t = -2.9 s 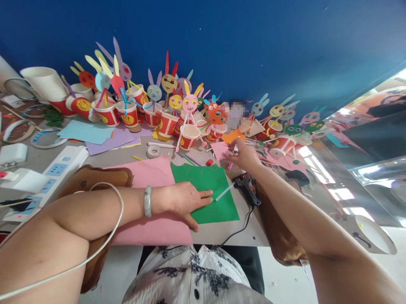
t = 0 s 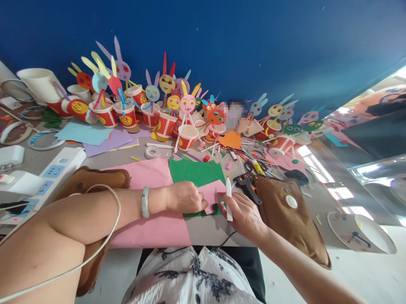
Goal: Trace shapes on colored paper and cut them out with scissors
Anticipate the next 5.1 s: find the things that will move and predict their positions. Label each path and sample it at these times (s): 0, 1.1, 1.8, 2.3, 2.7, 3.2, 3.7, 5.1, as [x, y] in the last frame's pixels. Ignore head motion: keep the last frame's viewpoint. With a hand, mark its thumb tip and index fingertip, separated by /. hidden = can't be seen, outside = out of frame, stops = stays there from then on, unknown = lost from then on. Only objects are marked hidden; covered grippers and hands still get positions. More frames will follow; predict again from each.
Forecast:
white marker pen: [228, 199] [223, 200] [222, 198] [234, 186] [279, 169] hidden hidden [250, 128]
small pink paper scrap: [213, 194] [206, 192] [208, 189] [211, 180] [263, 152] hidden hidden hidden
orange paper piece: [232, 139] [232, 139] [232, 139] [232, 139] [232, 139] [230, 139] [225, 138] [234, 131]
left hand: [198, 199]/[196, 202] [195, 206]/[192, 212] [202, 200]/[199, 200] [199, 209]/[196, 213] [196, 203]/[194, 209] [194, 204]/[193, 209] stops
right hand: [225, 204]/[219, 202] [222, 206]/[215, 203] [223, 204]/[215, 202] [219, 187]/[225, 184] [266, 166]/[271, 166] [231, 151]/[237, 143] [223, 144]/[229, 135] [236, 130]/[241, 124]

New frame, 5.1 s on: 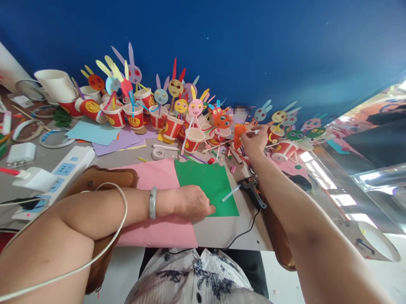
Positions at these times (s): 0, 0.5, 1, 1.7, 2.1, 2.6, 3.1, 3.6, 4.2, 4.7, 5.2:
white marker pen: [255, 133] [283, 140] [270, 151] [252, 167] [235, 168] [238, 169] [220, 152] [218, 161] [213, 165] stops
orange paper piece: [240, 135] [243, 137] [235, 154] [222, 181] [215, 179] [214, 188] [213, 193] stops
small red cap: [211, 160] [211, 160] [211, 160] [211, 160] [211, 160] [211, 160] [211, 160] [204, 172] [200, 175] stops
left hand: [200, 207]/[200, 212] [205, 210]/[202, 209] [208, 212]/[205, 209] [204, 182]/[204, 183] [202, 175]/[209, 166] [210, 211]/[203, 195] [204, 202]/[202, 198] [197, 197]/[204, 195] [195, 198]/[203, 198] [203, 208]/[207, 208] [192, 203]/[197, 206]
right hand: [241, 135]/[246, 129] [260, 140]/[277, 136] unknown

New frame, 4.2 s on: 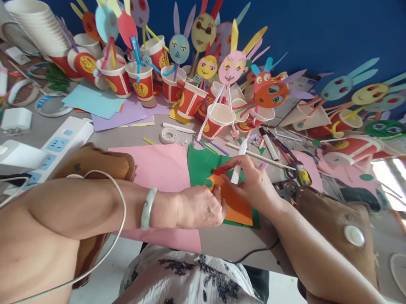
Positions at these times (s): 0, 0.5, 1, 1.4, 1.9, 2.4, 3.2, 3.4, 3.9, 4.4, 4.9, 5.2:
white marker pen: [239, 160] [239, 162] [238, 162] [237, 164] [246, 161] [240, 164] [240, 162] [239, 163] [264, 161] [249, 164] [243, 164] [242, 164]
small red cap: [218, 171] [220, 171] [221, 171] [221, 173] [222, 170] [218, 171] [227, 170] [224, 171] [230, 173] [231, 174] [224, 172] [223, 171]
left hand: [207, 199]/[216, 199] [216, 217]/[220, 215] [202, 205]/[207, 207] [203, 200]/[215, 196] [204, 200]/[216, 195] [204, 200]/[218, 196] [204, 200]/[211, 188] [202, 199]/[211, 188] [206, 189]/[202, 189] unknown
right hand: [227, 175]/[228, 167] [226, 175]/[227, 166] [227, 177]/[225, 167] [226, 176]/[225, 169] [227, 173]/[232, 165] [225, 176]/[226, 167] [227, 175]/[228, 168] [228, 175]/[228, 168] [248, 172]/[252, 164] [231, 175]/[239, 170] [228, 175]/[231, 170] [229, 174]/[231, 169]

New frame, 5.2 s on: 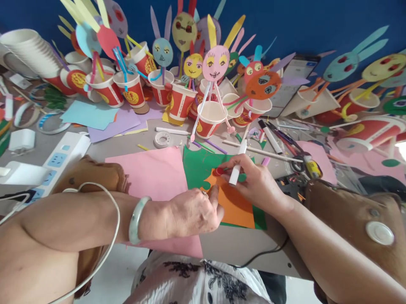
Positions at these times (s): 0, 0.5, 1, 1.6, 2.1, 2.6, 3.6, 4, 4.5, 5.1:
white marker pen: [238, 162] [237, 163] [236, 163] [237, 163] [236, 164] [247, 161] [254, 155] [227, 147] [212, 153] [211, 155]
left hand: [199, 203]/[203, 208] [200, 203]/[204, 207] [200, 203]/[203, 207] [206, 200]/[213, 196] [205, 199]/[211, 194] [209, 199]/[215, 192] [211, 200]/[216, 193] [213, 201]/[216, 196] stops
right hand: [226, 174]/[227, 168] [224, 174]/[226, 168] [224, 173]/[224, 167] [223, 173]/[224, 169] [226, 174]/[223, 168] [233, 173]/[232, 164] [235, 158]/[232, 153] [214, 154]/[222, 161] [204, 162]/[211, 167] [205, 162]/[212, 167]

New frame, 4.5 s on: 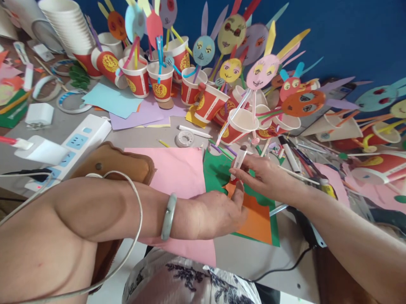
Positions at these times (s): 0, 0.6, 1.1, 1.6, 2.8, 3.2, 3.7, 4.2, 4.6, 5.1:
white marker pen: [239, 161] [237, 163] [243, 159] [255, 163] [273, 198] [269, 203] [258, 210] [258, 211] [273, 203] [272, 199]
left hand: [233, 210]/[230, 203] [233, 210]/[229, 205] [232, 210]/[229, 206] [232, 209]/[230, 202] [227, 191]/[236, 195] [227, 188]/[237, 193] [229, 187]/[238, 194] stops
right hand: [230, 170]/[233, 175] [230, 170]/[234, 175] [234, 166]/[239, 172] [241, 167]/[245, 173] [255, 189]/[255, 194] [253, 195]/[251, 196] [245, 200]/[242, 200] [246, 202]/[241, 200] [258, 194]/[253, 195] [255, 192]/[254, 193]

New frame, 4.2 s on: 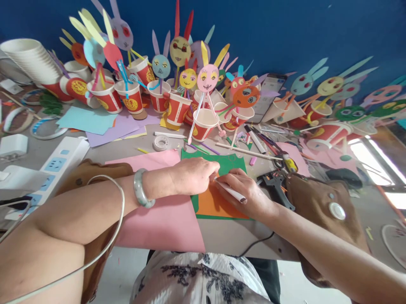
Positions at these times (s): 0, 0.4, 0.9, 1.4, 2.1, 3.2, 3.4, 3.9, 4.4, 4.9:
white marker pen: [231, 192] [242, 182] [240, 179] [241, 185] [232, 166] [229, 173] [228, 174] stops
left hand: [203, 176]/[211, 181] [201, 175]/[210, 180] [202, 175]/[210, 180] [204, 176]/[211, 181] [208, 173]/[214, 176] [201, 209]/[203, 208] [202, 210]/[202, 210] stops
right hand: [221, 186]/[217, 186] [228, 178]/[227, 179] [226, 176]/[227, 178] [226, 182]/[226, 183] [219, 172]/[220, 168] [215, 178]/[212, 170] [214, 178]/[211, 170] stops

